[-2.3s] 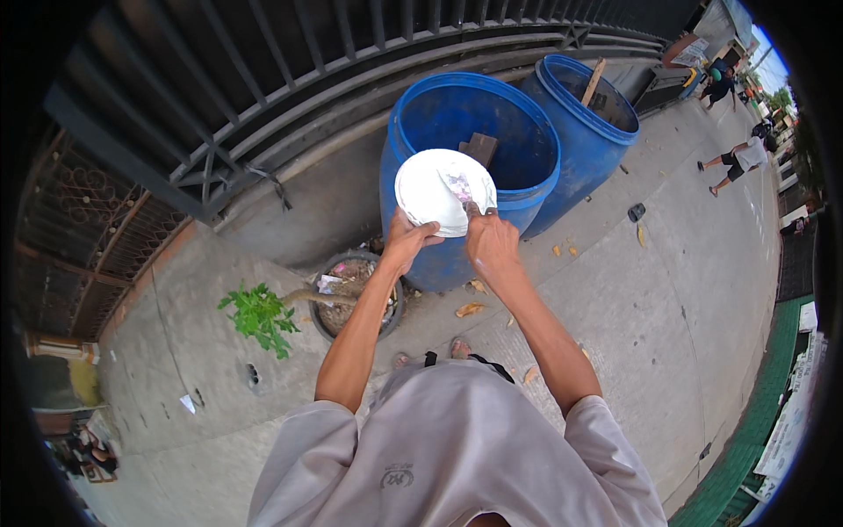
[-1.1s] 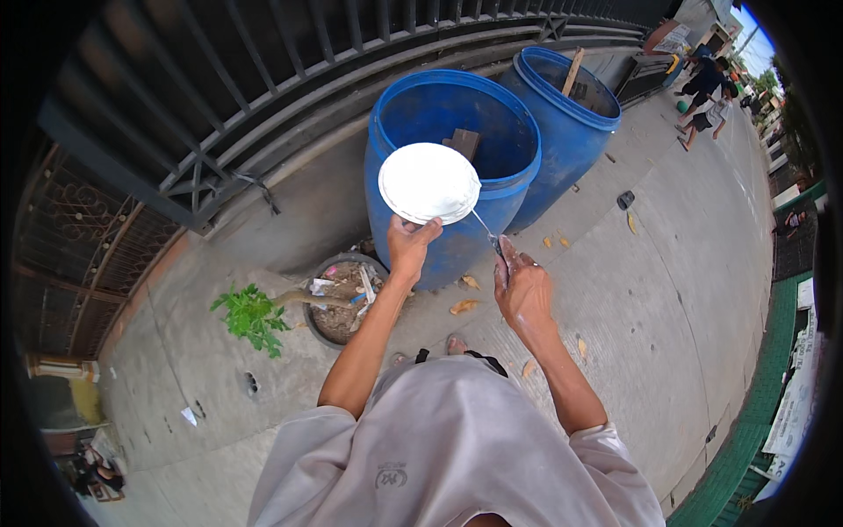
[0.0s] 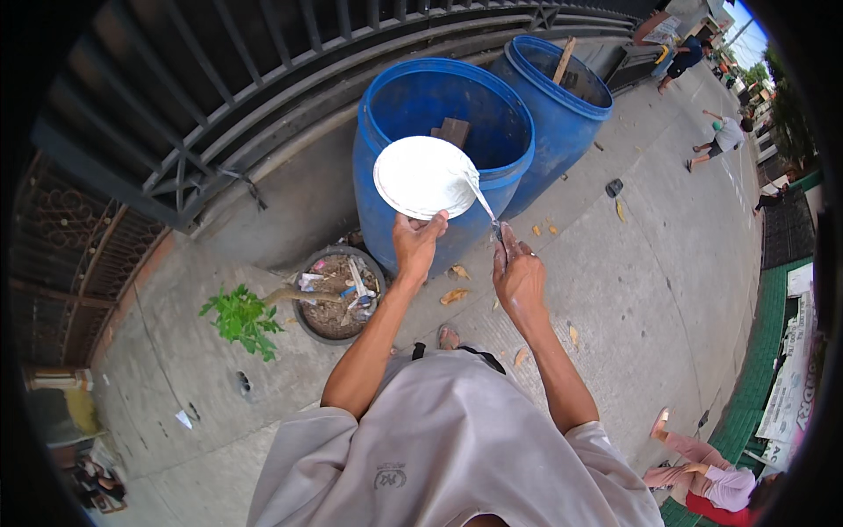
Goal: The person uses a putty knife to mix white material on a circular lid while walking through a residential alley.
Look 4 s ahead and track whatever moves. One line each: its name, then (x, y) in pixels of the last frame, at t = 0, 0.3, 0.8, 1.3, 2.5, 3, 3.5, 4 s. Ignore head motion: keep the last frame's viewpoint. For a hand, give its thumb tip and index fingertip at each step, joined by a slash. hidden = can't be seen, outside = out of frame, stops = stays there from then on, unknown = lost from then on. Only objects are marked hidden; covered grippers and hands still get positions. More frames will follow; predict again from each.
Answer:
round white plastic lid: (425, 178) (427, 177) (427, 174) (424, 163) (432, 163) (438, 166) (437, 170) (426, 171)
metal putty knife with dark handle: (491, 216) (487, 207) (485, 201) (494, 199) (512, 166) (490, 153) (480, 148) (501, 183)
left hand: (444, 213)/(426, 204) (446, 210)/(425, 201) (446, 206)/(427, 200) (443, 191)/(423, 186) (427, 192)/(413, 183) (416, 187)/(398, 164) (393, 171)/(389, 158) (376, 164)/(379, 155)
right hand: (499, 247)/(505, 226) (493, 240)/(500, 218) (491, 233)/(498, 211) (504, 230)/(506, 205) (535, 189)/(524, 167) (515, 175)/(507, 159) (506, 172)/(496, 153) (531, 209)/(520, 187)

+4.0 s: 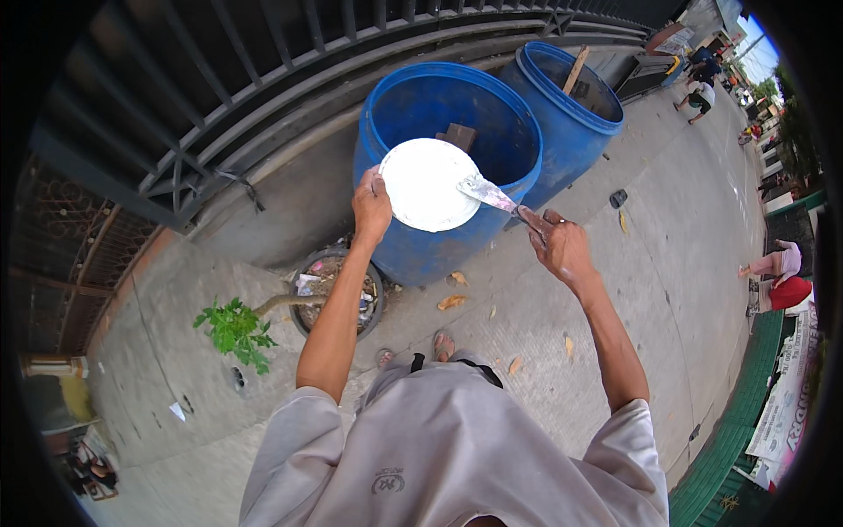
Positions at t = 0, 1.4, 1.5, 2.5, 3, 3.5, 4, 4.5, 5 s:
round white plastic lid: (429, 184) (438, 187) (435, 185) (438, 177) (416, 162) (428, 165) (432, 182) (430, 183) (443, 197)
metal putty knife with dark handle: (507, 204) (486, 199) (489, 205) (491, 161) (541, 205) (534, 203) (465, 226) (445, 221) (450, 200)
left hand: (378, 175)/(382, 166) (386, 168)/(394, 173) (384, 169)/(392, 173) (390, 181)/(399, 184) (376, 167)/(380, 171) (396, 177)/(396, 182) (414, 219)/(404, 207) (415, 225)/(405, 209) (429, 236)/(419, 223)
right hand: (536, 233)/(526, 209) (517, 223)/(508, 200) (521, 230)/(512, 207) (506, 186)/(509, 171) (554, 216)/(547, 223) (548, 228)/(554, 214) (487, 262)/(481, 232) (463, 259)/(459, 228) (454, 239)/(460, 211)

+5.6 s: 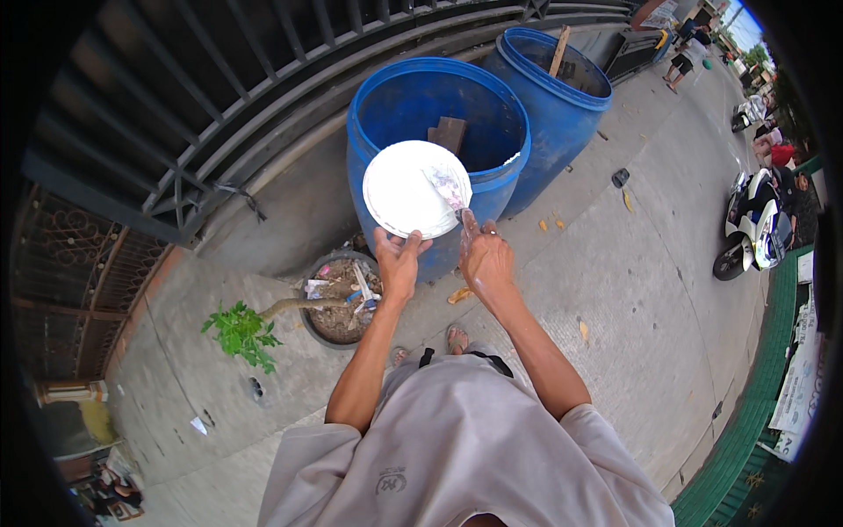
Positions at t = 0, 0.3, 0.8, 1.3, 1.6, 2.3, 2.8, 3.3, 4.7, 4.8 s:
round white plastic lid: (416, 190) (407, 186) (413, 173) (414, 168) (410, 171) (423, 180) stops
metal putty knife with dark handle: (457, 204) (487, 229) (492, 225) (483, 192) (486, 199) (500, 206) (499, 196) (501, 186) (474, 159) (479, 149)
left hand: (416, 231)/(402, 224) (412, 229)/(397, 223) (426, 215)/(408, 207) (424, 207)/(400, 190) (413, 207)/(389, 192) (413, 207)/(400, 205) (433, 215)/(401, 204) (444, 210)/(415, 188) (413, 204)/(397, 186) (410, 202)/(397, 189)
right hand: (469, 244)/(472, 216) (491, 266)/(493, 239) (500, 259)/(504, 235) (489, 227)/(490, 198) (496, 234)/(492, 203) (510, 242)/(511, 212) (518, 236)/(514, 204) (520, 220)/(515, 192) (503, 180)/(493, 159) (503, 169)/(497, 150)

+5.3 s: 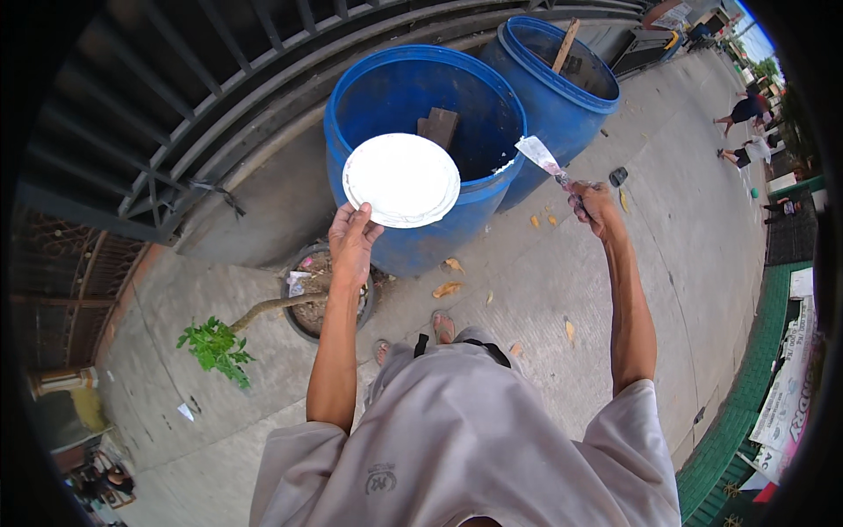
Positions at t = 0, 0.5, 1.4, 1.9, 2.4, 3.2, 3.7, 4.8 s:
round white plastic lid: (402, 180) (402, 179) (395, 175) (399, 178) (407, 180) (415, 180) (420, 180) (425, 177)
metal putty knife with dark handle: (557, 173) (553, 152) (499, 238) (484, 239) (469, 226) (483, 226) (475, 223) (448, 219)
left hand: (365, 207)/(365, 205) (373, 218)/(369, 200) (356, 206)/(359, 191) (355, 204)/(359, 191) (363, 211)/(367, 196) (371, 206)/(376, 195) (376, 202)/(382, 192) (380, 199)/(387, 187)
right hand: (569, 184)/(564, 192) (563, 180)/(563, 163) (531, 262)/(519, 245) (518, 261)/(505, 245) (509, 247)/(493, 229) (527, 253)/(503, 234) (517, 250)/(495, 230) (481, 254)/(468, 228)

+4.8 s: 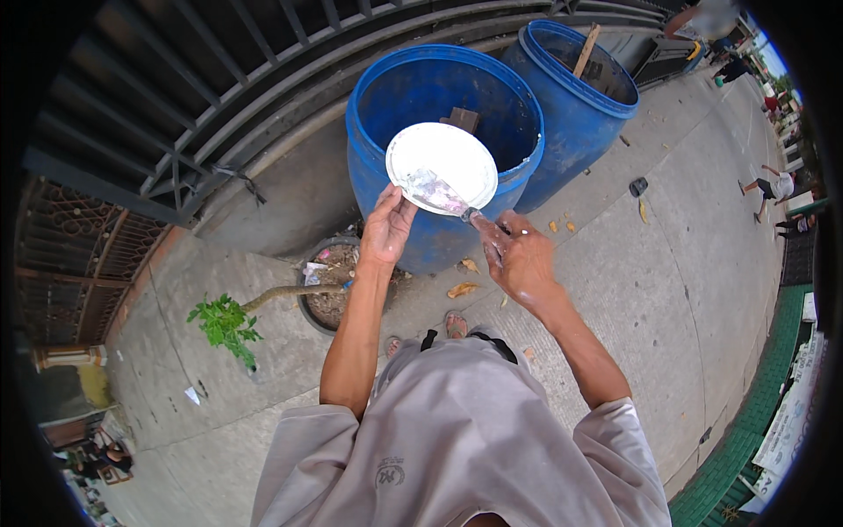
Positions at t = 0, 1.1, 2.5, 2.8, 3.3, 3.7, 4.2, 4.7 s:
round white plastic lid: (441, 169) (451, 173) (442, 182) (444, 182) (438, 173) (448, 123) (444, 154) (451, 154)
metal putty knife with dark handle: (461, 208) (465, 204) (455, 215) (444, 217) (474, 162) (517, 166) (522, 146) (499, 184)
left hand: (397, 188)/(404, 177) (406, 190)/(413, 176) (399, 194)/(402, 174) (407, 200)/(405, 177) (404, 189)/(404, 168) (443, 164)/(443, 146) (440, 201)/(449, 192) (442, 199)/(449, 188)
right hand: (492, 245)/(480, 217) (493, 238)/(483, 216) (474, 253)/(473, 228) (460, 251)/(458, 222) (487, 187)/(491, 170) (528, 186)/(533, 184) (534, 183)/(542, 176) (506, 202)/(515, 198)

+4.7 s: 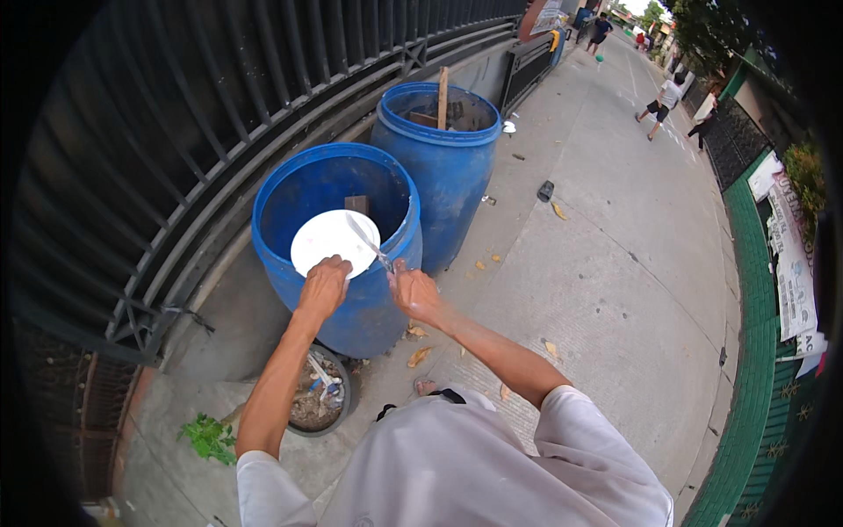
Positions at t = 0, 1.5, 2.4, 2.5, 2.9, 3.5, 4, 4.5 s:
round white plastic lid: (335, 245) (268, 256) (343, 502) (345, 509) outside outside outside hidden
metal putty knife with dark handle: (379, 254) (428, 261) (518, 370) (516, 371) (408, 399) (292, 482) outside outside
left hand: (341, 285)/(343, 274) (232, 278)/(233, 276) outside/(354, 524) outside outside outside outside unknown
right hand: (390, 267)/(398, 260) (441, 278)/(444, 263) (512, 377)/(519, 378) (511, 379)/(519, 379) (417, 404)/(425, 403) (301, 484)/(301, 479) outside outside

